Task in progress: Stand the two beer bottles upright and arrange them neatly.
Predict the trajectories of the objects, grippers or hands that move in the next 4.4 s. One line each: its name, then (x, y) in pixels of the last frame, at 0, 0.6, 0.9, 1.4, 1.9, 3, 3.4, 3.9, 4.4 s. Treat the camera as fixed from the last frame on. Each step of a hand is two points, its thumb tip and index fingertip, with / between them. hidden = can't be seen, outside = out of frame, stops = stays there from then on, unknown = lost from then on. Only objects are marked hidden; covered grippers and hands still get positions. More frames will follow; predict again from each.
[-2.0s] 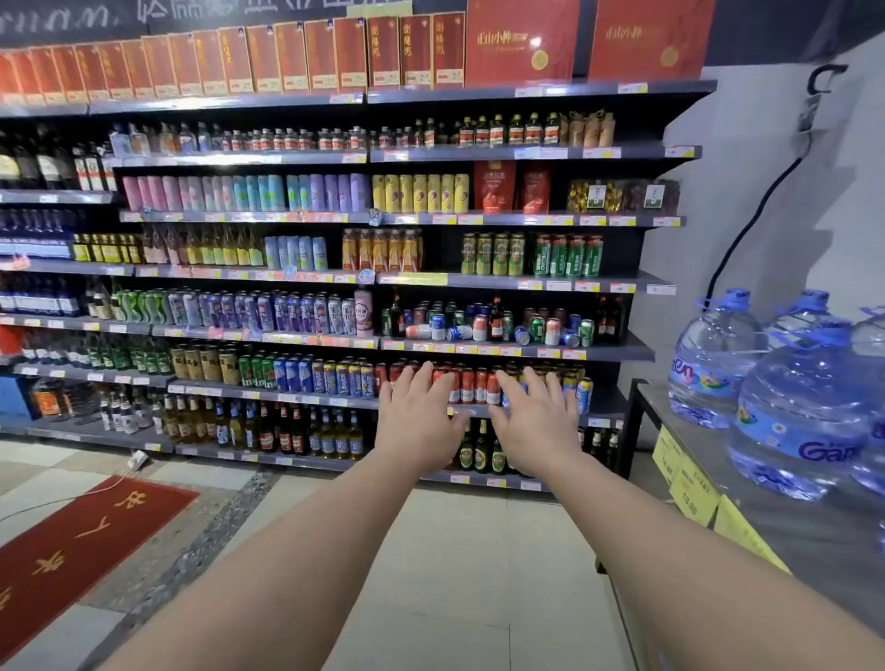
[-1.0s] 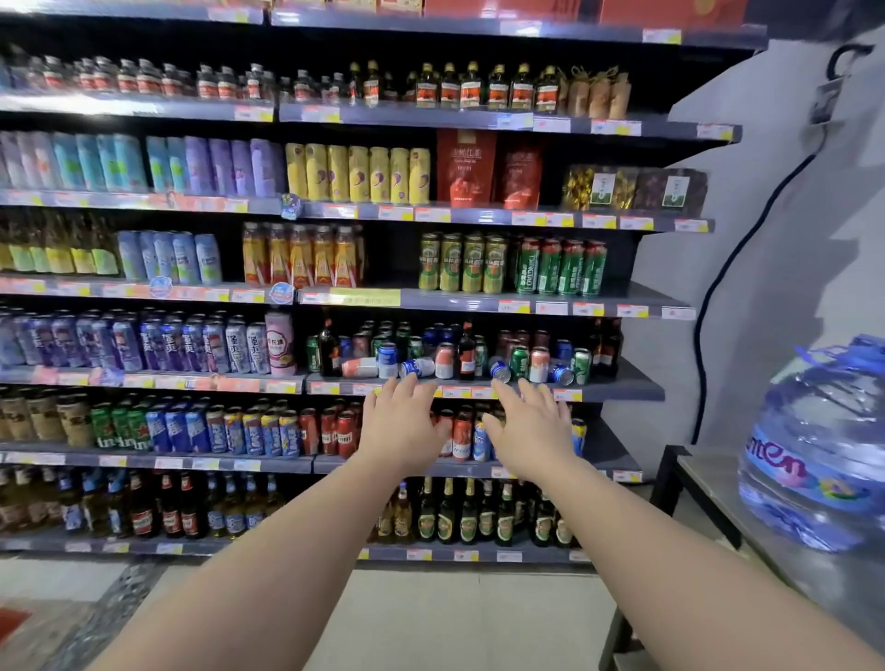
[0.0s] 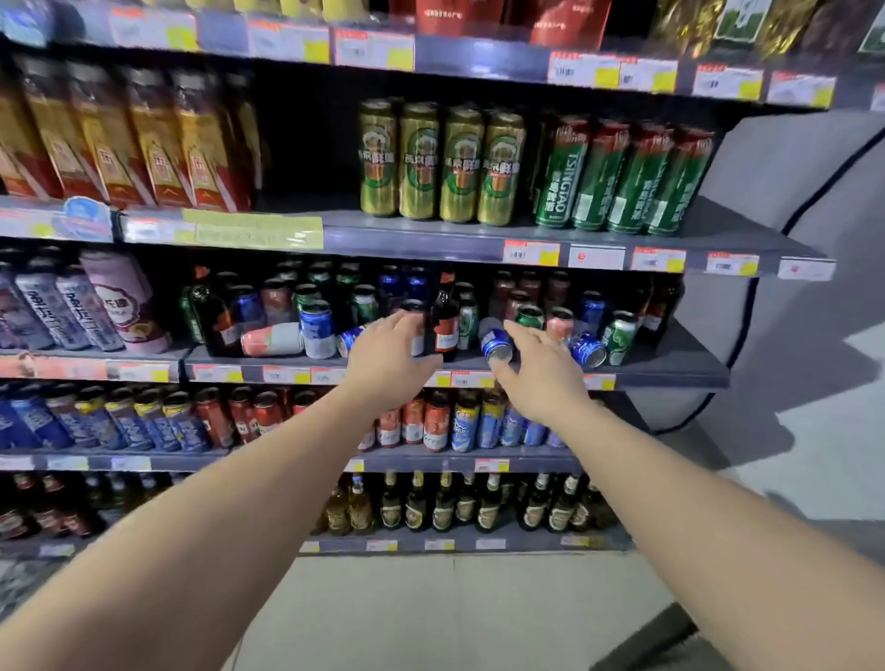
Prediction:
brown beer bottle with red label: (445, 318) (445, 318) (445, 318) (446, 326) (474, 315) (726, 322) (698, 324) (685, 328) (690, 315)
left hand: (439, 354)/(416, 313) (462, 318)/(438, 300) (455, 293)/(433, 285) (428, 304)/(417, 293) (472, 350)/(449, 313) (700, 365)/(673, 332) (690, 362)/(665, 344) (681, 363)/(649, 340) (567, 338)/(554, 334)
right hand: (493, 357)/(508, 319) (500, 324)/(504, 295) (479, 317)/(487, 291) (428, 306)/(448, 298) (480, 285)/(490, 292) (727, 309)/(738, 310) (684, 326)/(699, 306) (670, 335)/(681, 325) (574, 342)/(569, 332)

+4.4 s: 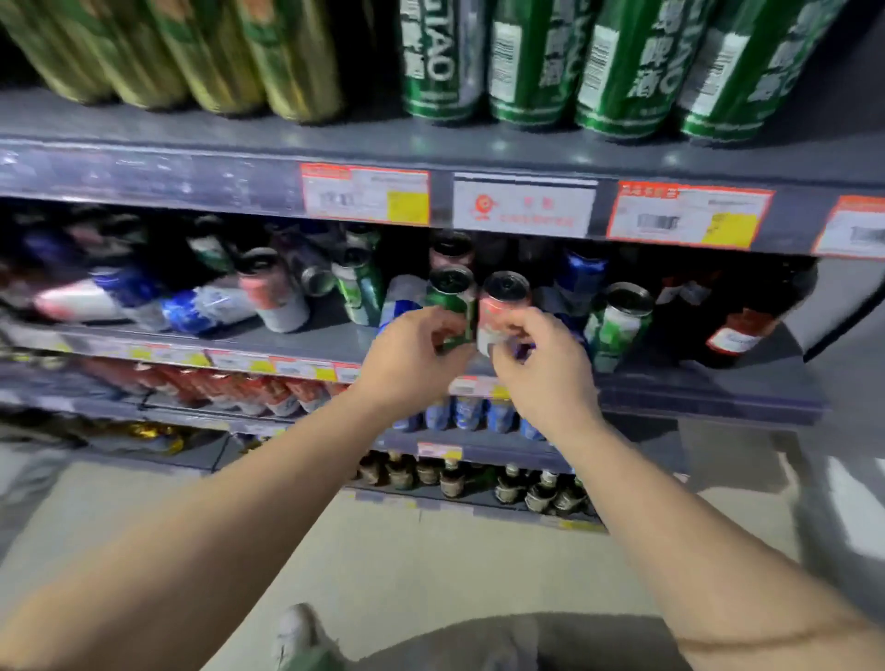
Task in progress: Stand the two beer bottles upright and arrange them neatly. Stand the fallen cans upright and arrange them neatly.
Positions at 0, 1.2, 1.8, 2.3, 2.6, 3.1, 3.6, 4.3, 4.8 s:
brown beer bottle with red label: hidden outside (29, 341) (554, 399) (747, 372) (761, 320) (716, 321) (688, 308) (688, 308)
left hand: (477, 345)/(465, 327) outside (100, 377)/(94, 327) (558, 460)/(551, 373) (694, 432)/(681, 352) (626, 349)/(613, 313) (622, 342)/(604, 295) (549, 378)/(515, 346) (551, 388)/(530, 334)
right hand: (497, 347)/(495, 324) outside (5, 391)/(24, 295) (511, 440)/(555, 373) (667, 395)/(727, 360) (691, 329)/(749, 316) (675, 310)/(721, 310) (586, 377)/(594, 362) (558, 390)/(562, 367)

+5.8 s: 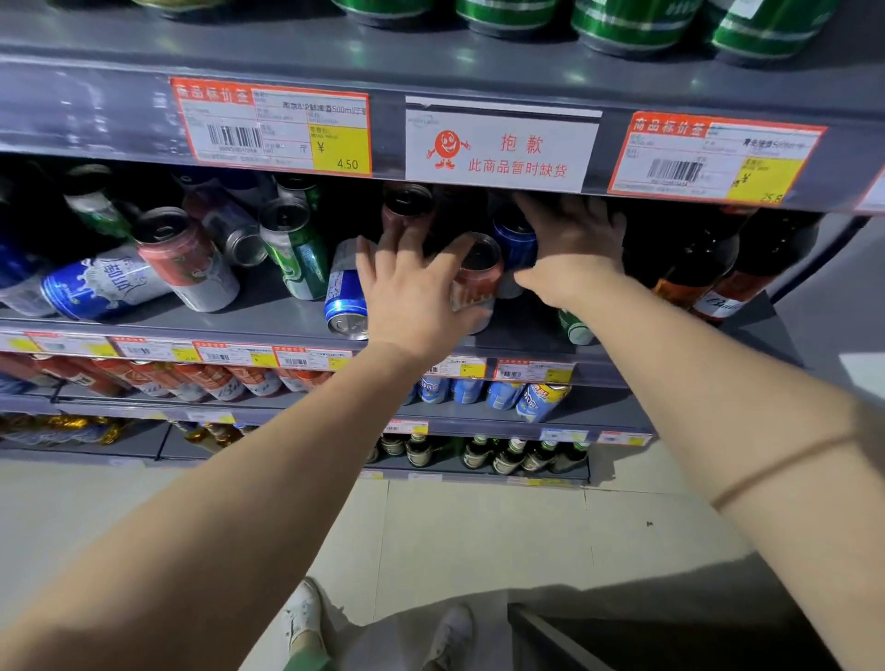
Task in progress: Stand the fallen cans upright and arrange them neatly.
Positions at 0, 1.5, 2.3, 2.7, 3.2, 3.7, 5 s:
blue and white can: (512, 249) (527, 297) (314, 343) outside (19, 288) (47, 272) (53, 273)
blue and white can: hidden (547, 230) (483, 324) (103, 327) (79, 286) (112, 273) (120, 273)
pink and white can: (187, 260) (187, 260) (187, 260) (187, 260) (187, 260) (187, 260) (99, 326)
pink and white can: hidden hidden hidden hidden (71, 201) (71, 201) (197, 249)
left hand: (486, 312)/(464, 243) (549, 324)/(505, 297) (322, 359)/(268, 310) outside (8, 305)/outside (40, 284)/outside (86, 370)/(66, 315)
right hand: (510, 274)/(516, 181) (535, 252)/(554, 183) (445, 358)/(467, 287) (48, 349)/(78, 282) (16, 287)/(66, 248) (99, 264)/(123, 234) (206, 277)/(246, 253)

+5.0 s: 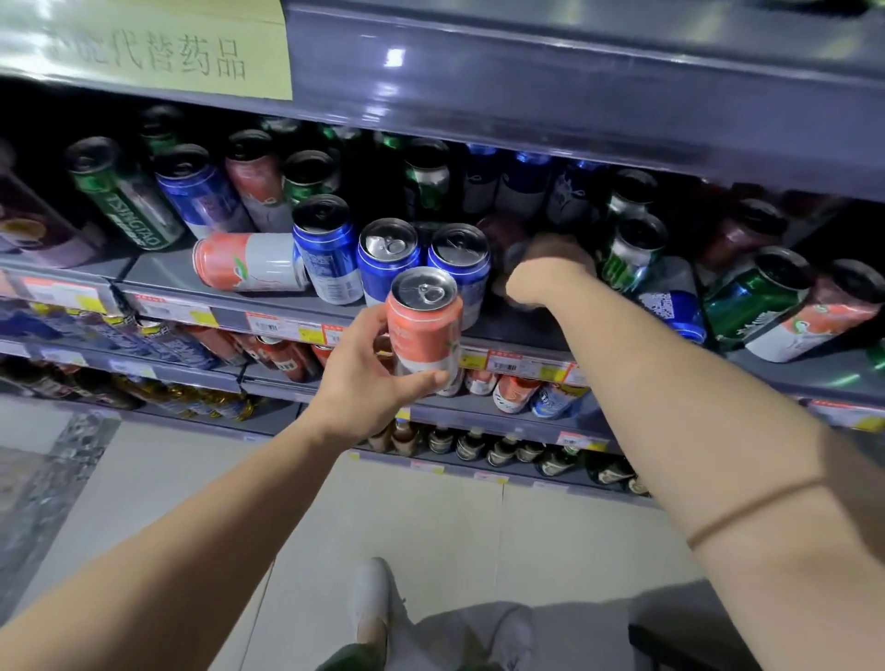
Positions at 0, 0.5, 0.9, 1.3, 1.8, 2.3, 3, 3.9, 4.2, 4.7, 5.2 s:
pink and white can: (425, 329) (570, 338) (715, 370) (738, 359) outside outside stops
pink and white can: (509, 256) (744, 378) (859, 347) (800, 290) (799, 276) stops
dark green can: (754, 297) (754, 297) (754, 297) (754, 297) (754, 297) (760, 295) (834, 297) (126, 296) (89, 220) (122, 225) (122, 225)
green and white can: outside outside outside outside outside outside outside (294, 310) (245, 308) (266, 315) (280, 301)
pink and white can: (249, 261) (249, 261) (249, 261) (249, 261) (249, 261) (249, 261) (249, 261) (249, 261) (249, 261) (261, 261) (231, 261)
left hand: (446, 378)/(418, 319) (599, 398)/(576, 334) (746, 431)/(717, 366) (766, 416)/(733, 353) (856, 417)/(822, 352) (808, 324)/(767, 248) outside/(809, 278) (166, 299)/(94, 249) (122, 221)/(37, 178) (236, 271)/(212, 211) (238, 290)/(208, 224)
right hand: (503, 284)/(534, 261) (701, 412)/(716, 377) (811, 375)/(872, 360) (777, 331)/(819, 308) (848, 374)/(884, 361) outside outside (242, 357)/(304, 289) (193, 353)/(258, 286) (229, 361)/(278, 297) (245, 344)/(304, 285)

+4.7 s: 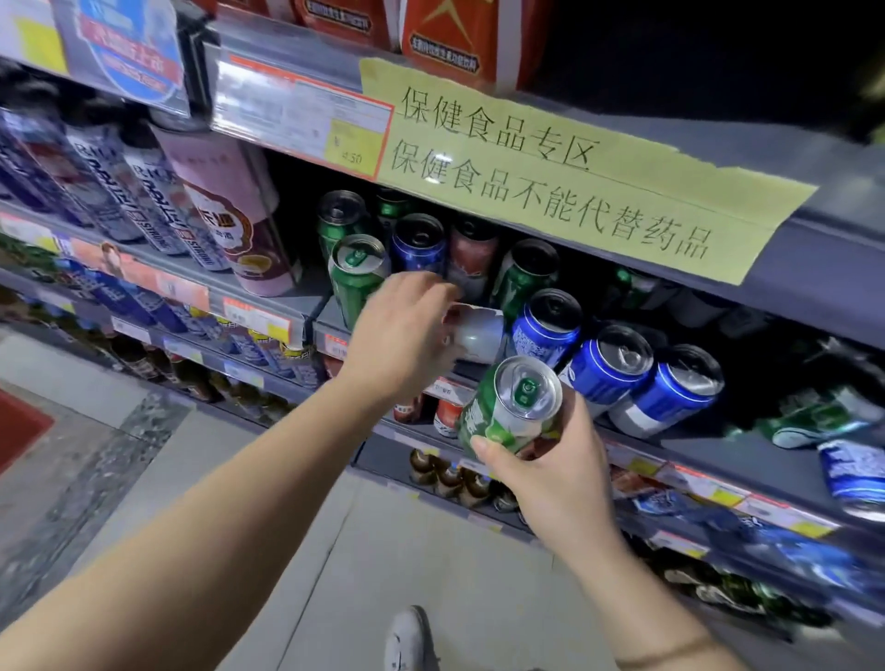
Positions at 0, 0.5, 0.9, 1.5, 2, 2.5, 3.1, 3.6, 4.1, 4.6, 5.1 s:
green and white can: (509, 408) (529, 400) (439, 308) (411, 302) stops
pink and white can: (463, 332) (444, 330) (347, 404) (392, 401) (446, 354) (405, 355) (406, 367) (426, 404) outside outside outside
pink and white can: (472, 256) (472, 256) (472, 256) (472, 256) (472, 256) (470, 254) (473, 264) (547, 404) outside outside outside
blue and white can: (857, 477) (857, 477) (857, 477) (857, 477) (857, 477) (857, 477) (857, 477) (857, 477) (857, 477) (857, 477) outside
left hand: (451, 343)/(444, 285) (463, 368)/(444, 299) (370, 380)/(368, 393) (381, 352)/(425, 401) (418, 397)/(413, 361) (443, 385)/(407, 333) (441, 401)/(409, 351) (476, 456)/(442, 393) outside outside outside
right hand: (472, 449)/(520, 391) (489, 434)/(544, 384) (409, 333)/(458, 315) (425, 418)/(395, 325) (433, 391)/(442, 316) (467, 267)/(483, 238) (469, 276)/(482, 223) (550, 458)/(594, 365) outside outside outside

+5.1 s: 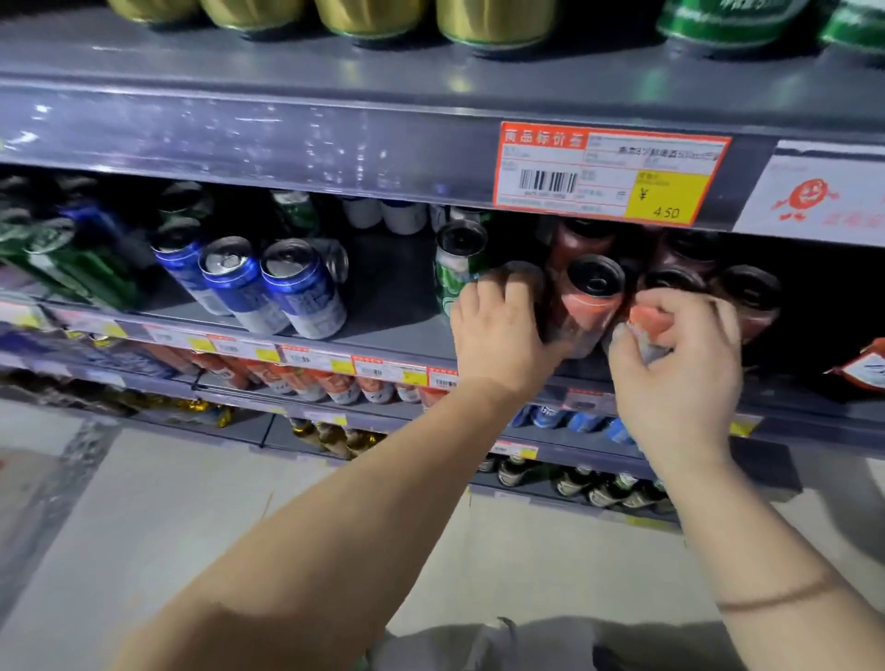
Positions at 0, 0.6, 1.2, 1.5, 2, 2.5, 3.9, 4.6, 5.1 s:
blue and white can: (242, 285) (242, 285) (237, 285) (246, 286) (324, 281) (323, 299) stops
blue and white can: (304, 288) (304, 288) (304, 288) (303, 285) (383, 272) (338, 292) (338, 292) hidden hidden
blue and white can: (521, 284) (403, 323) (349, 266) (280, 228) (280, 228) (280, 228) hidden hidden hidden
blue and white can: (332, 259) (332, 259) (332, 259) (332, 259) (332, 259) (320, 263) (292, 284) stops
blue and white can: (191, 266) (191, 266) (191, 266) (191, 266) (191, 266) (190, 264) (221, 270) stops
green and white can: (295, 212) (295, 212) (295, 212) (295, 212) (295, 212) (295, 212) (275, 187) (190, 236) (198, 262)
left hand: (575, 339)/(516, 286) (447, 339)/(402, 278) (268, 316)/(209, 264) (264, 329)/(237, 284) (310, 342)/(314, 287) (201, 306)/(177, 282) (215, 307)/(210, 273) (100, 295)/(90, 281) (119, 306)/(116, 295)
right hand: (620, 327)/(635, 298) (432, 371)/(444, 292) (376, 293)/(413, 273) (316, 325)/(308, 311) (353, 333)/(366, 298) (253, 283)/(243, 227) (210, 196)/(267, 171) (139, 255)/(156, 194) (134, 238)/(177, 240)

